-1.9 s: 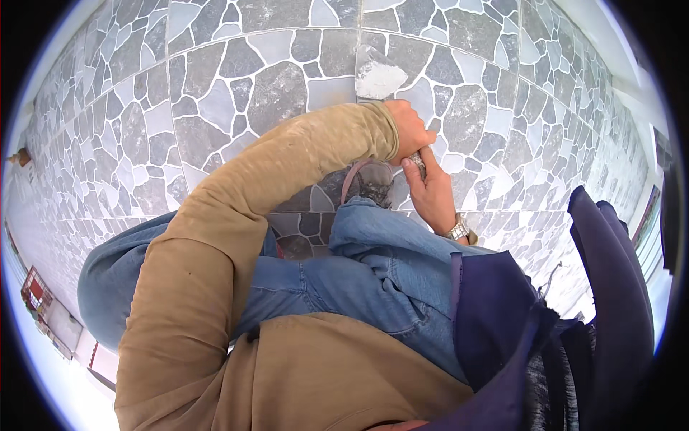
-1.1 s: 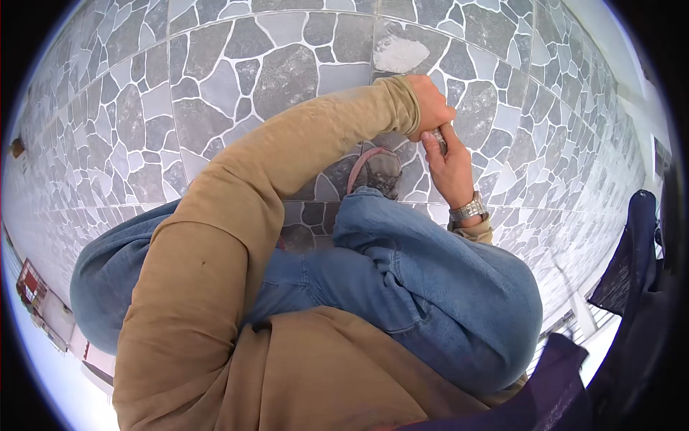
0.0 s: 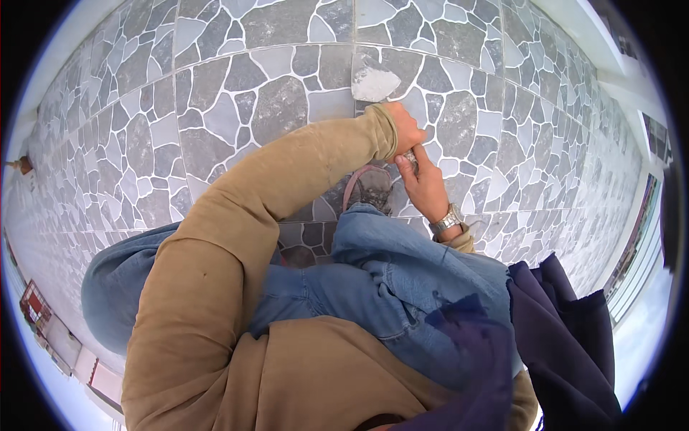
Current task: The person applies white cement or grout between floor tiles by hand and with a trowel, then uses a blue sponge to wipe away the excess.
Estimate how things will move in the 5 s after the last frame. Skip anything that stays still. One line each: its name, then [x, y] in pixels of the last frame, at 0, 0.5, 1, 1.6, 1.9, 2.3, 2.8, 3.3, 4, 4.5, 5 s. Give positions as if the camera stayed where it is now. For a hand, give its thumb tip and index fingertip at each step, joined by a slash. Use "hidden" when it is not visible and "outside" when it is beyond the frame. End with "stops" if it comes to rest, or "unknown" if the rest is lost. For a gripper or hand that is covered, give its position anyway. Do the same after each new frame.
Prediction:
pointed metal trowel: [384, 102] [378, 138] [364, 128] [385, 118] [381, 91] [381, 77] [386, 28] [383, 79] [386, 33] [386, 63] [386, 58]
left hand: [397, 152]/[409, 136] [391, 172]/[387, 137] unknown
right hand: [402, 159]/[409, 146] [387, 185]/[400, 161] [375, 177]/[386, 156] [397, 168]/[405, 147] [399, 145]/[405, 129] [396, 131]/[402, 120] [402, 88]/[407, 78] [401, 139]/[411, 114] [414, 84]/[419, 67] [411, 117]/[419, 93] [411, 110]/[420, 89]

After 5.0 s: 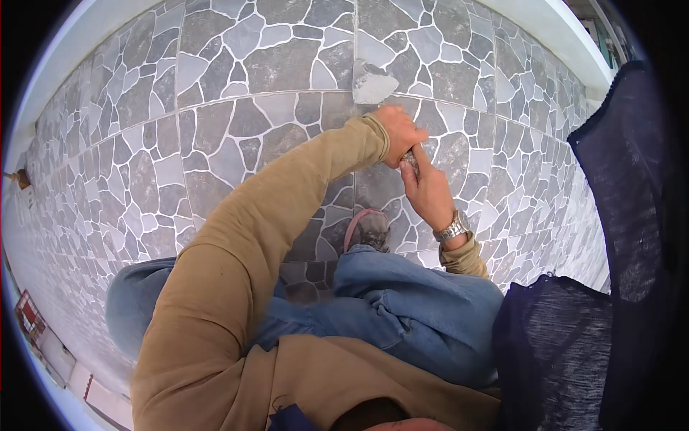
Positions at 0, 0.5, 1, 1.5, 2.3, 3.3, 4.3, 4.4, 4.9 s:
pointed metal trowel: [382, 105] [379, 116] [382, 104] [383, 139] [383, 135] [383, 82] [375, 80] [376, 121] [356, 138]
left hand: [399, 151]/[412, 133] [383, 163]/[400, 148] [372, 163]/[382, 153] [376, 186]/[395, 173] [362, 185]/[384, 179] [375, 126]/[395, 117] [373, 129]/[392, 119] [375, 170]/[395, 157] [369, 180]/[397, 175]
right hand: [406, 159]/[414, 137] [392, 172]/[404, 151] [386, 170]/[385, 158] [385, 194]/[391, 180] [379, 195]/[386, 180] [389, 131]/[396, 123] [386, 134]/[394, 129] [386, 178]/[395, 164] [368, 183]/[370, 172]

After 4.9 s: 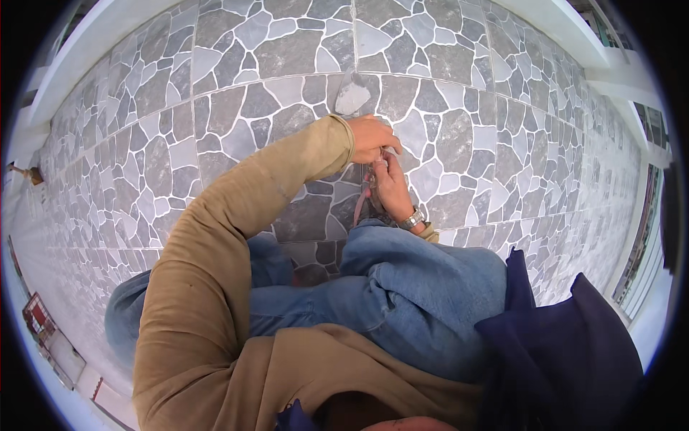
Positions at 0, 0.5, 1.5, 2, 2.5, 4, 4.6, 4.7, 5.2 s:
pointed metal trowel: [360, 116] [358, 116] [359, 104] [361, 112] [359, 92] [353, 34] outside [355, 19] outside
left hand: [375, 156]/[401, 150] [407, 158]/[386, 156] [409, 148]/[387, 148] [411, 144]/[387, 144] [410, 123]/[385, 124] [400, 60]/[378, 60] [397, 24]/[376, 26] [399, 45]/[378, 46] [402, 26]/[379, 26]
right hand: [373, 158]/[376, 150] [372, 165]/[364, 164] [371, 157]/[362, 164] [373, 154]/[361, 160] [374, 134]/[360, 140] [368, 64]/[355, 71] [366, 30]/[352, 38] [369, 51]/[356, 59] [373, 34]/[360, 40]

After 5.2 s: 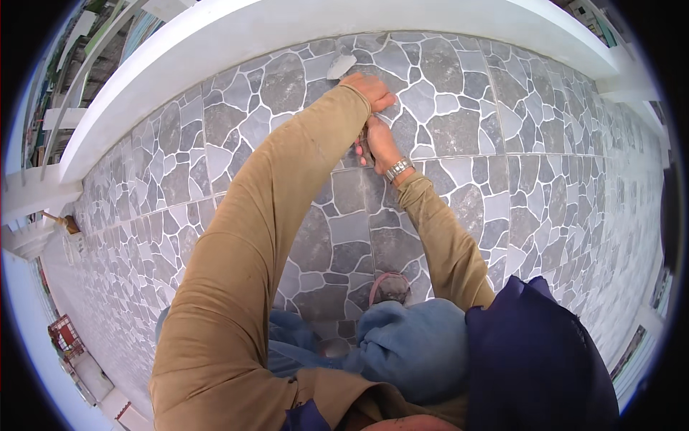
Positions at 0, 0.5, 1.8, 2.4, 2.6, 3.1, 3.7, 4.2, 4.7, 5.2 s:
pointed metal trowel: [346, 78] [336, 91] [342, 81] [345, 75] [357, 152] [343, 98] [383, 243] [363, 211] [413, 300] [377, 348]
left hand: [397, 102]/[376, 103] [395, 106]/[374, 108] [396, 108]/[383, 109] [398, 93]/[383, 96] [404, 179]/[392, 178] [392, 116]/[379, 117] [431, 274]/[419, 272] [376, 361]/[425, 357] outside outside
right hand: [368, 119]/[356, 128] [367, 121]/[355, 132] [365, 123]/[353, 135] [368, 112]/[354, 124] [379, 195]/[367, 205] [362, 143]/[349, 152] [405, 298]/[401, 290] [374, 259]/[364, 246] [390, 331]/[397, 324] [352, 373]/[360, 368]

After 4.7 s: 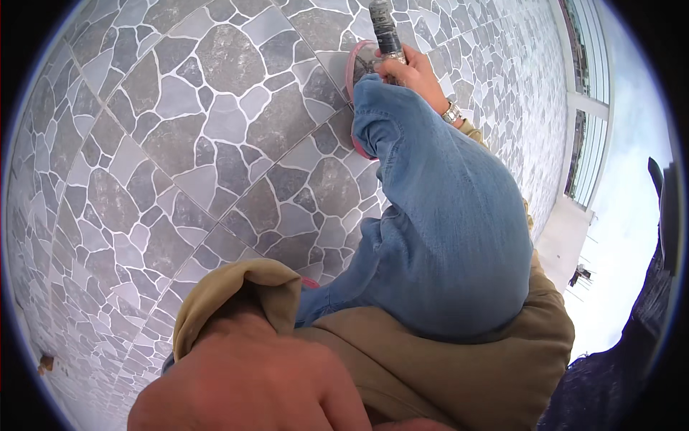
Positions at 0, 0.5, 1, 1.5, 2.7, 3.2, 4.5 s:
pointed metal trowel: [381, 16] [377, 114] [347, 138] [343, 128] [382, 108] [373, 107] [386, 102]
left hand: outside outside [518, 354]/[528, 348] [518, 306]/[506, 311] [369, 166]/[361, 147] [369, 153]/[354, 130] [382, 145]/[372, 118]
right hand: [381, 65]/[380, 63] [373, 174]/[375, 166] [344, 193]/[337, 183] [356, 176]/[349, 166] [370, 128]/[359, 135] [366, 113]/[364, 114] [376, 108]/[377, 115]

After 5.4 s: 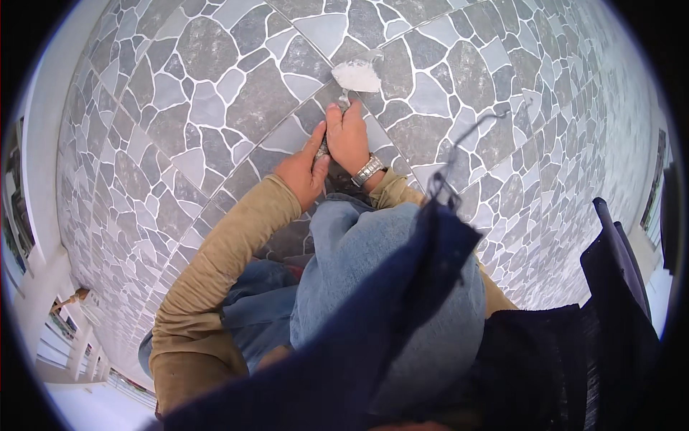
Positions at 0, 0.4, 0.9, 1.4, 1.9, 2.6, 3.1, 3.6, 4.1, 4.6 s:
pointed metal trowel: [346, 99] [326, 127] [349, 97] [341, 110] [502, 42] [393, 80] [274, 128] [255, 147] [249, 160] [242, 182]
left hand: [320, 163]/[317, 128] [318, 188]/[305, 153] [330, 159]/[323, 122] [326, 170]/[318, 130] [477, 95]/[466, 61] [458, 113]/[446, 88] [335, 131]/[312, 106] [298, 138]/[296, 129] [175, 342]/[178, 327] [170, 398]/[178, 392]
right hand: [332, 104]/[345, 101] [316, 135]/[328, 130] [335, 102]/[348, 104] [329, 117]/[342, 114] [483, 39]/[481, 39] [435, 117]/[425, 102] [330, 138]/[322, 132] [312, 160]/[297, 154] [281, 171]/[278, 146] [253, 212]/[262, 185]

